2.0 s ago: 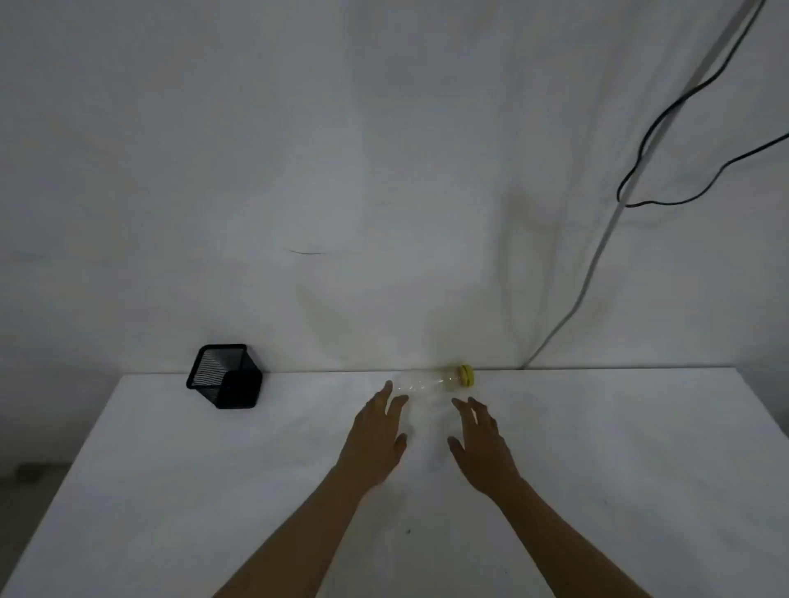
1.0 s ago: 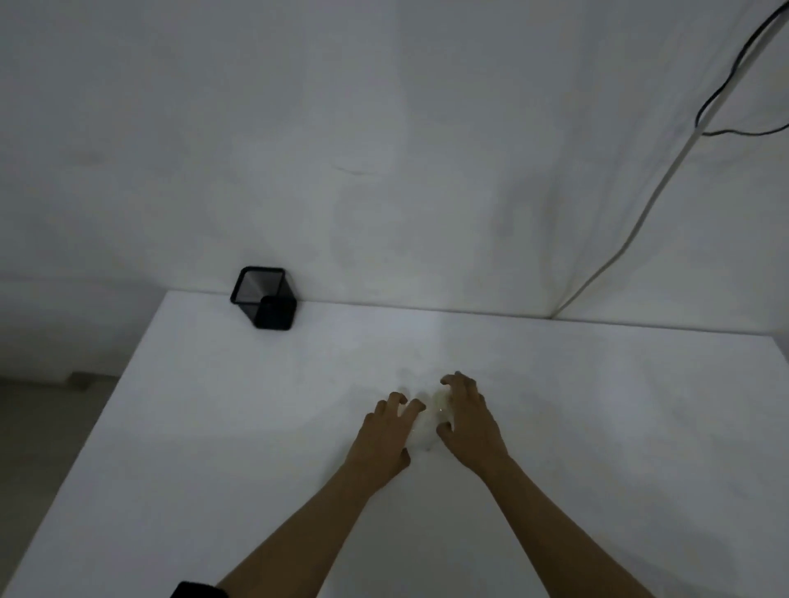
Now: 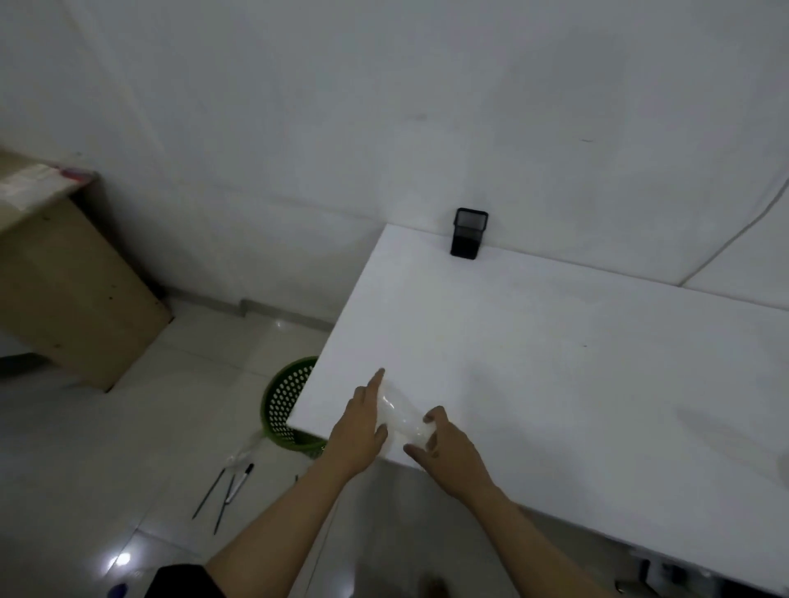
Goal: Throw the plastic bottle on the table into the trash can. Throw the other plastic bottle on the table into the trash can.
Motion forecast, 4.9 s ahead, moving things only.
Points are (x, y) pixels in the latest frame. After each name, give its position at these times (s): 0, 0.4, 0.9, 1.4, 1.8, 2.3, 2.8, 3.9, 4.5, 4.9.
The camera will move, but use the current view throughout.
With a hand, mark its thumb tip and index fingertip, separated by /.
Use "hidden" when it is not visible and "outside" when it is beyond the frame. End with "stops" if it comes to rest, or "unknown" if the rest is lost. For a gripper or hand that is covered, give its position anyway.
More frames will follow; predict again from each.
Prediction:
clear plastic bottle with yellow cap: (404, 418) (324, 422) (245, 436) (297, 417) (312, 412) (317, 418) (317, 418) (317, 418) hidden hidden
left hand: (386, 422)/(381, 368) (313, 446)/(286, 400) (213, 455)/(221, 432) (270, 423)/(276, 418) (285, 423)/(292, 418) (287, 422)/(293, 418) (266, 402)/(273, 400) (455, 505)/(461, 482) (638, 476)/(630, 457) (763, 391)/(748, 379)
right hand: (403, 447)/(422, 423) (323, 456)/(335, 432) (215, 465)/(238, 449) (282, 422)/(293, 421) (301, 415)/(317, 414) (304, 421)/(319, 417) (277, 399)/(296, 393) (489, 506)/(502, 482) (691, 470)/(688, 451) outside

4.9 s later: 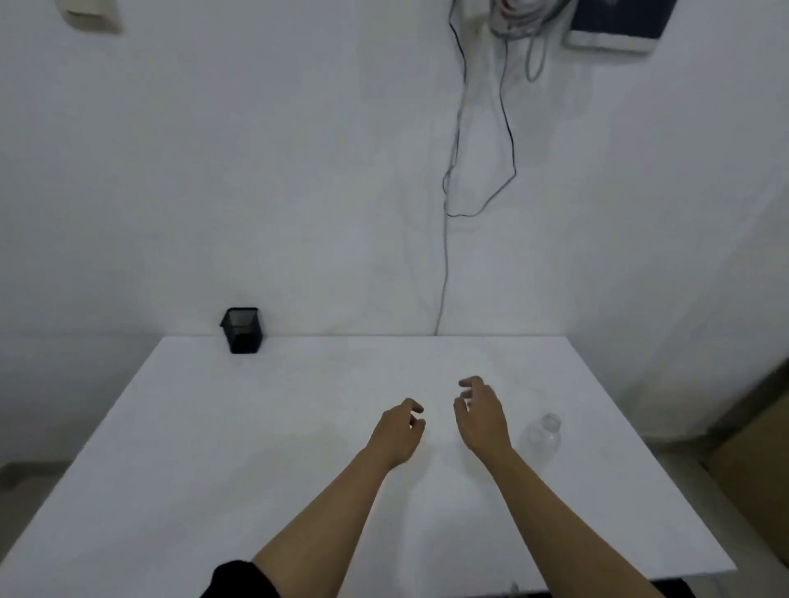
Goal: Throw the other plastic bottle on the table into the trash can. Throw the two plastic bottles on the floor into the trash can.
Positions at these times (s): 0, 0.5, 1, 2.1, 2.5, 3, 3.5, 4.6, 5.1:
clear plastic bottle without cap: (539, 444) (539, 444) (508, 422) outside outside outside outside hidden hidden
left hand: (422, 418)/(421, 409) (539, 461)/(514, 408) (531, 441)/(501, 390) outside outside outside outside outside unknown
right hand: (461, 401)/(461, 388) (525, 430)/(531, 401) (505, 409)/(510, 401) outside outside outside outside outside outside

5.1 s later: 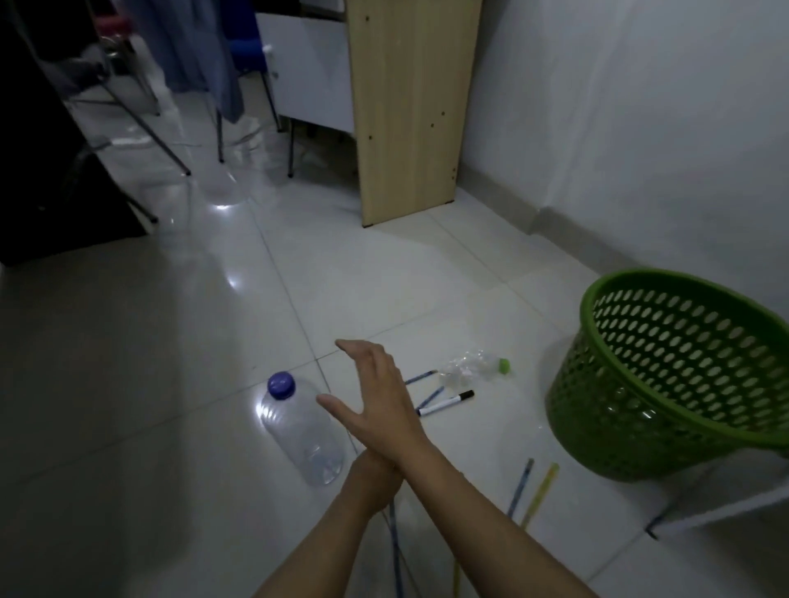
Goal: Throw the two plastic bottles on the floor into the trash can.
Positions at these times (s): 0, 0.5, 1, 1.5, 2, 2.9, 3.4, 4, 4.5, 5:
large clear plastic bottle with blue cap: (302, 430) (323, 423) (419, 285) (666, 271) (645, 344) (708, 404) stops
small crumpled bottle with green cap: (472, 369) (472, 369) (472, 369) (472, 369) (472, 369) (472, 369) (472, 369) (478, 377) (483, 349) (578, 283)
right hand: (319, 394)/(336, 340) (311, 364)/(313, 345) (414, 248)/(426, 229) (596, 219)/(600, 184) (669, 340)/(700, 314) (500, 424)/(505, 386) (485, 424)/(497, 400) (485, 417)/(499, 400) (480, 369)/(484, 361) (592, 307)/(609, 286)

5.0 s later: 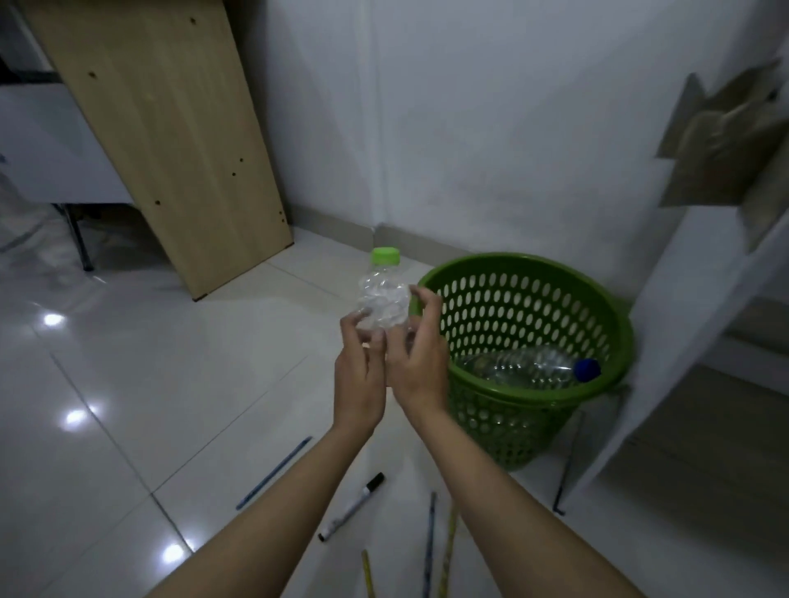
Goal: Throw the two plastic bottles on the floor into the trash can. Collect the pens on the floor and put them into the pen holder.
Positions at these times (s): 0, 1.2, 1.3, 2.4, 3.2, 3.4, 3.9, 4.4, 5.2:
small crumpled bottle with green cap: (385, 297) (543, 369) stops
bunch of pencils and a marker: (354, 507) (354, 507) (354, 507) (334, 532) (356, 519) (343, 528) (354, 504) (409, 477) (389, 474)
left hand: (379, 327)/(373, 313) (305, 538)/(295, 509) (297, 582)/(284, 553) (330, 568)/(342, 574) (354, 560)/(366, 581) (340, 569)/(352, 587) (334, 518)/(362, 530) (342, 523)/(346, 481) (295, 524)/(284, 505)
right hand: (395, 320)/(406, 291) (362, 488)/(364, 470) (365, 551)/(377, 531) (403, 562)/(404, 544) (409, 552)/(427, 533) (414, 556)/(420, 533) (343, 557)/(347, 570) (384, 504)/(388, 515) (367, 499)/(372, 514)

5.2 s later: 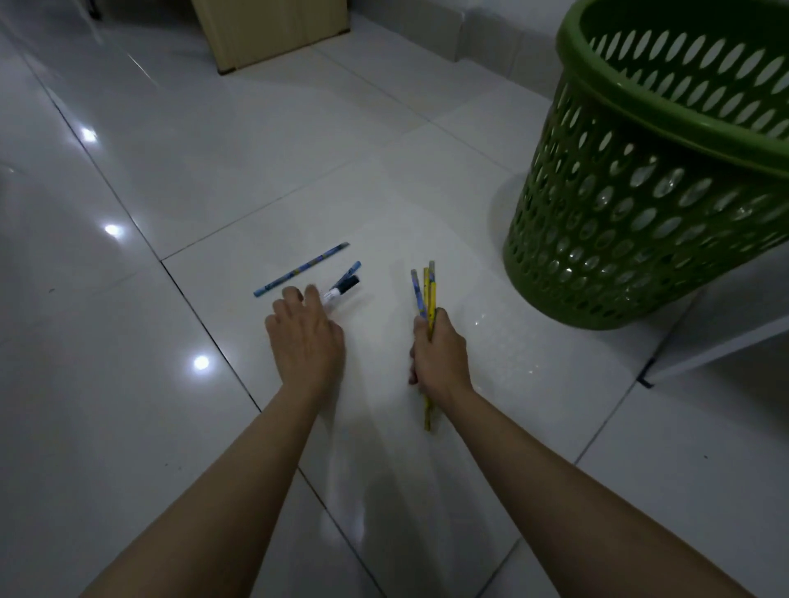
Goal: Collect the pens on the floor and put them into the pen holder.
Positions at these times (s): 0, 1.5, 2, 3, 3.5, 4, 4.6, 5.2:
bunch of pencils and a marker: (427, 314) (413, 345) (403, 368) (429, 318) outside hidden hidden hidden
left hand: (321, 324)/(310, 303) (335, 381)/(328, 372) (381, 327)/(407, 355) (372, 296)/(422, 315) (385, 128)/(506, 141) unknown
right hand: (414, 313)/(416, 331) (407, 357)/(414, 363) (402, 339)/(401, 360) (400, 301)/(395, 320) outside unknown

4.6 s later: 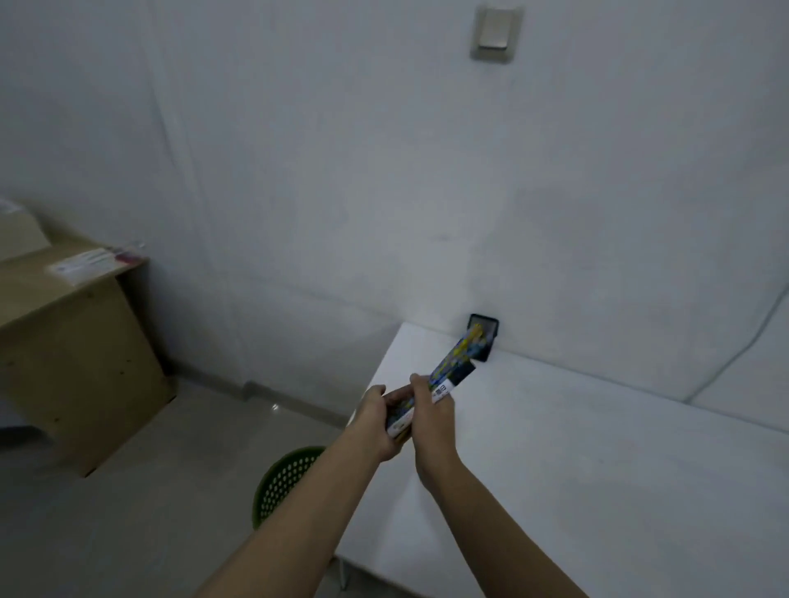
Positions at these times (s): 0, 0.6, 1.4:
bunch of pencils and a marker: (440, 377) (515, 292) (480, 308)
left hand: (386, 387)/(420, 396) (464, 309)/(478, 323) (475, 299)/(480, 305)
right hand: (414, 377)/(410, 390) (501, 291)/(495, 295) (474, 306)/(473, 304)

